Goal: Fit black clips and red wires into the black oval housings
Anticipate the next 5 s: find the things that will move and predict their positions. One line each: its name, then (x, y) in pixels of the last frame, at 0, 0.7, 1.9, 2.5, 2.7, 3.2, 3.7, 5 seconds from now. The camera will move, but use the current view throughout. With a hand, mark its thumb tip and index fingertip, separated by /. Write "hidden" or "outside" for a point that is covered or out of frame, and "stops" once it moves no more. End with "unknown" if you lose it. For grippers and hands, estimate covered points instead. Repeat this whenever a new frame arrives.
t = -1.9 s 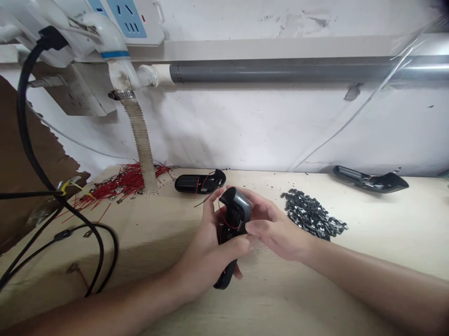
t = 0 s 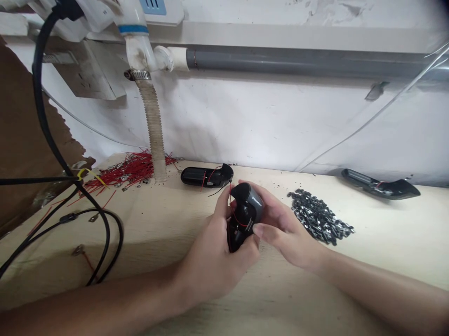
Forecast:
black oval housing with red wire: (242, 219) (233, 211) (232, 225) (235, 217) (238, 214) (240, 215) (239, 211) (222, 206)
left hand: (257, 232)/(248, 188) (253, 218)/(224, 179) (239, 216)/(228, 193) (237, 202)/(231, 187) (241, 211)/(238, 186) (247, 216)/(241, 188) (243, 208)/(228, 179) (242, 266)/(277, 248)
right hand: (249, 226)/(239, 184) (250, 209)/(242, 175) (243, 220)/(231, 195) (244, 211)/(235, 188) (245, 208)/(237, 186) (248, 209)/(241, 189) (247, 211)/(237, 188) (244, 233)/(233, 192)

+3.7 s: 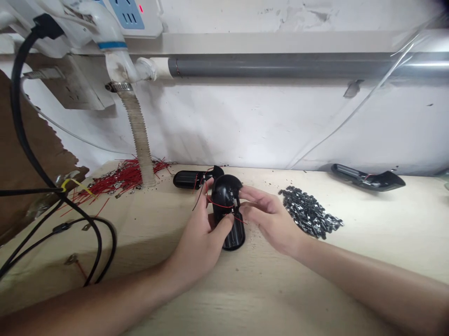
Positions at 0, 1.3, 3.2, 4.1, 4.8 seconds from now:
black oval housing with red wire: (229, 212) (213, 208) (190, 181) stops
black oval housing with red wire: (368, 178) (368, 178) (360, 175) (288, 201) (221, 215)
left hand: (232, 209)/(218, 180) (229, 265)/(241, 243) (233, 225)/(230, 209) (243, 233)/(238, 194) (231, 203)/(219, 193)
right hand: (236, 211)/(226, 189) (235, 232)/(221, 194) (375, 171)/(385, 176) (305, 163)/(294, 169) (241, 215)/(236, 207)

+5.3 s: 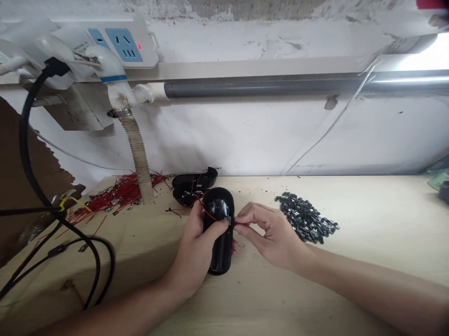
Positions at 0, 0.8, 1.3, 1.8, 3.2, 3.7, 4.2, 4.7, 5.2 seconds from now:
black oval housing with red wire: (220, 231) (218, 227) (218, 226) (219, 227) (225, 231) (227, 230) (227, 229) (225, 231) (229, 236)
left hand: (232, 218)/(218, 205) (230, 212)/(216, 202) (228, 211)/(216, 202) (226, 212)/(217, 203) (238, 229)/(231, 202) (229, 215)/(226, 198) (226, 209)/(227, 200) (221, 226)/(224, 202) (229, 228)/(236, 208)
right hand: (237, 225)/(239, 230) (280, 183)/(273, 185) (281, 195)/(277, 198) (277, 194)/(281, 197) (246, 229)/(234, 197) (242, 226)/(237, 219) (241, 230)/(234, 216) (246, 227)/(236, 203) (248, 226)/(243, 191)

